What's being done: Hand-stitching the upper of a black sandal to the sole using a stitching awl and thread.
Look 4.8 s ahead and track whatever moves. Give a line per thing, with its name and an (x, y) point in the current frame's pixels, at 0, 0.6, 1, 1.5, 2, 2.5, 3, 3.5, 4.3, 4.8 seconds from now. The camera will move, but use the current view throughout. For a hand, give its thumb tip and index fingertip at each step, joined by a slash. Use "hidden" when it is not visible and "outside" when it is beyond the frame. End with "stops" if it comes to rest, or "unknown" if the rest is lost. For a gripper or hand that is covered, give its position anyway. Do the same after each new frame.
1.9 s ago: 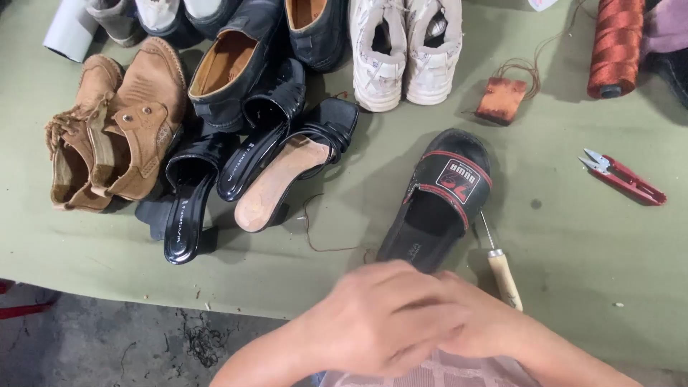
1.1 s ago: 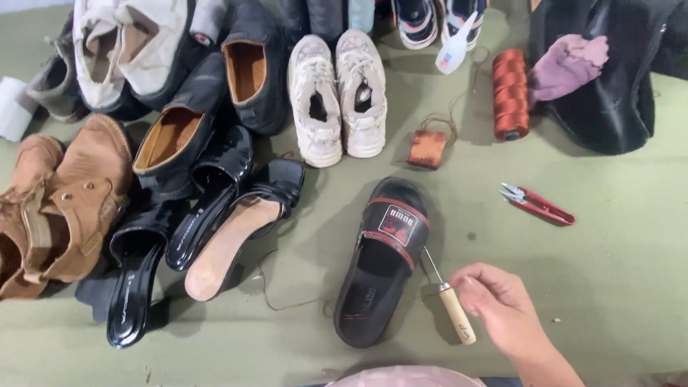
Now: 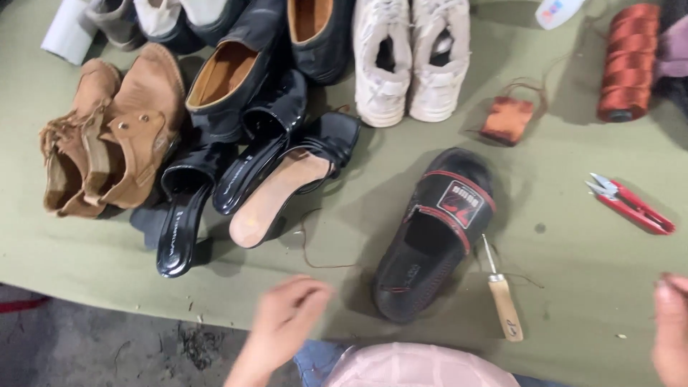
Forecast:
length of brown stitching thread: (371, 274) (383, 284) (360, 275) (342, 262) (349, 252) (349, 242) (364, 237) (383, 296) (315, 282) (286, 284)
left hand: (320, 295)/(328, 297) (365, 260)/(367, 272) (291, 225)/(292, 226) (362, 289)/(346, 299) (367, 282)/(375, 284) (368, 262)/(375, 270) (381, 255)/(385, 267) (331, 266)/(340, 265) (198, 272)/(186, 261) (349, 309)/(356, 302)
right hand: (650, 285)/(649, 276) (408, 311)/(407, 289) (407, 302)/(407, 297) (428, 315)/(425, 308) (412, 304)/(421, 307) (419, 303)/(419, 314) (408, 291)/(414, 303) (513, 334)/(522, 350) unknown

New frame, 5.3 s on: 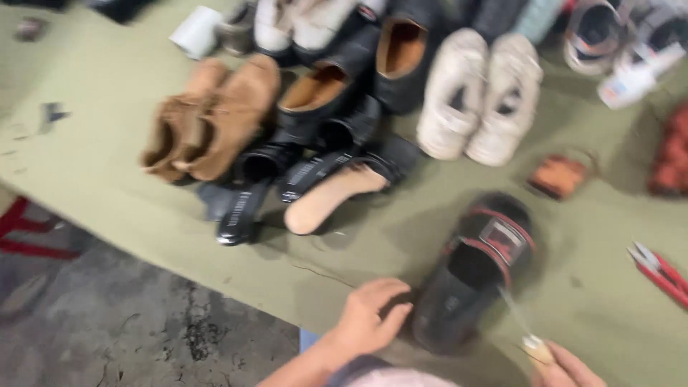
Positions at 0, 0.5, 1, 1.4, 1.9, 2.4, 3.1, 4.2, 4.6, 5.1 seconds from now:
wooden-handled stitching awl: (534, 344) (501, 334) (497, 349) (489, 349) (482, 340) (479, 332) (446, 291) (437, 295) (448, 320) (451, 348)
left hand: (407, 305)/(408, 290) (416, 333)/(428, 283) (413, 323)/(431, 277) (413, 323)/(431, 274) (412, 323)/(431, 275) (413, 322)/(430, 274) (413, 320)/(429, 282) (415, 318)/(429, 281) (414, 317)/(431, 278) (402, 304)/(402, 312)
right hand: (545, 359)/(532, 348) (479, 371)/(476, 337) (475, 369)/(469, 332) (473, 364)/(463, 332) (473, 362)/(463, 330) (473, 356)/(462, 329) (460, 369)/(449, 337) (454, 355)/(445, 325) (454, 338)/(439, 318) (461, 355)/(449, 330)

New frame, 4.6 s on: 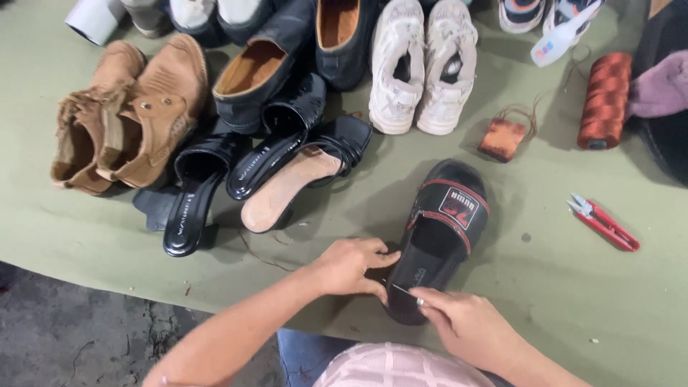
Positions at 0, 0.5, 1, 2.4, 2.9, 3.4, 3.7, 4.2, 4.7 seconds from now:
black slide sandal with red trim: (439, 240) (440, 244) (440, 244) (437, 253) (439, 251) (435, 250) (436, 249) (435, 255) (435, 255)
wooden-handled stitching awl: (421, 302) (429, 312) (431, 314) (451, 352) (441, 340) (483, 353) (503, 368) (482, 364) (472, 359)
length of brown stitching thread: (273, 264) (294, 273) (296, 264) (316, 274) (316, 274) (325, 259) (326, 265) (338, 267) (342, 271)
left hand: (387, 298)/(398, 257) (374, 289)/(375, 296) (381, 266)/(379, 271) (413, 325)/(417, 298) (415, 324)/(419, 297) (416, 321)/(417, 294) (416, 322)/(418, 292) (431, 309)/(420, 321) (433, 323)/(427, 328)
right hand: (426, 311)/(411, 294) (435, 326)/(422, 304) (435, 327)/(422, 303) (462, 352)/(443, 342) (470, 362)/(450, 332) (493, 360)/(470, 340) (517, 378)/(492, 356) (496, 374)/(473, 347) (483, 375)/(468, 343)

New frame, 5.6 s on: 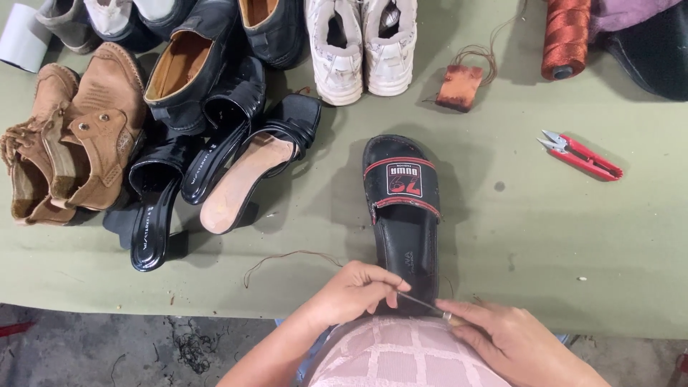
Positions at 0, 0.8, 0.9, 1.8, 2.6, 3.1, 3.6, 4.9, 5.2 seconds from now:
black slide sandal with red trim: (403, 220) (400, 219) (399, 219) (391, 216) (393, 212) (391, 211) (394, 212) (400, 213) (402, 215)
wooden-handled stitching awl: (451, 318) (482, 284) (487, 260) (444, 233) stops
length of brown stitching thread: (317, 254) (317, 254) (318, 254) (390, 285) (388, 279) (312, 262) (305, 258) (318, 237) (320, 238)
left hand: (384, 287)/(408, 291) (403, 282)/(393, 294) (400, 282)/(401, 289) (250, 256)/(256, 251) (354, 260)/(356, 272) (270, 231)/(268, 241) (323, 280)/(314, 291) (369, 283)/(367, 286) (379, 273)/(372, 281)
right hand: (457, 329)/(435, 303) (495, 302)/(477, 272) (495, 278)/(485, 250) (571, 288)/(561, 280) (397, 314)/(406, 279) (393, 313)/(408, 274) (423, 305)/(421, 293) (394, 285)/(406, 289) (396, 287)/(405, 290)

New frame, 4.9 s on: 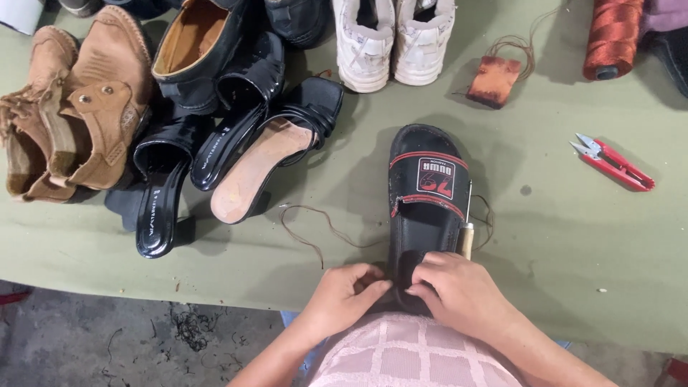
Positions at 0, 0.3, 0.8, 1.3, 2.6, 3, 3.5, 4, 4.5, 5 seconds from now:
wooden-handled stitching awl: (467, 234) (467, 234) (467, 234) (467, 234) (468, 297) (455, 297) (451, 294) (452, 296) (451, 293) (426, 284)
length of brown stitching thread: (338, 234) (339, 234) (338, 229) (327, 211) stops
left hand: (387, 284)/(383, 286) (396, 273)/(389, 281) (372, 253)/(377, 262) (380, 249)/(379, 265) (379, 273)/(374, 253) (393, 298)/(390, 239) stops
right hand: (411, 286)/(423, 290) (413, 287)/(422, 291) (414, 285)/(419, 287) (425, 286)/(430, 291) (472, 312)/(462, 281) (462, 312)/(452, 283) (462, 307)/(447, 286) (463, 305)/(447, 285) (465, 305)/(445, 284) (454, 308)/(432, 287)

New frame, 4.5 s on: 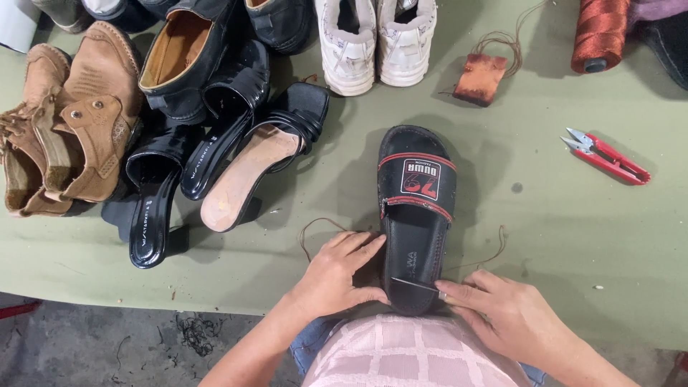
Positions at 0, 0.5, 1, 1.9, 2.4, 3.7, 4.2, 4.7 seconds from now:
black slide sandal with red trim: (415, 218) (415, 216) (419, 207) (421, 209) (421, 209) (430, 212) stops
wooden-handled stitching awl: (445, 296) (420, 285) (410, 287) (407, 285) (402, 281) (408, 279) (431, 287) (434, 289)
length of brown stitching thread: (321, 219) (321, 219) (321, 219) (321, 219) (321, 219) (363, 260) (358, 267) (303, 218)
left hand: (388, 302)/(382, 238) (386, 298)/(384, 241) (387, 295)/(387, 233) (388, 295)/(387, 237) (388, 296)/(387, 235) (361, 251)/(362, 256) (325, 252)/(341, 239) (358, 258)/(373, 254)
right hand: (459, 307)/(439, 287) (449, 310)/(426, 290) (461, 325)/(422, 296) (445, 317)/(419, 290) (448, 311)/(412, 288) (432, 297)/(414, 278) stops

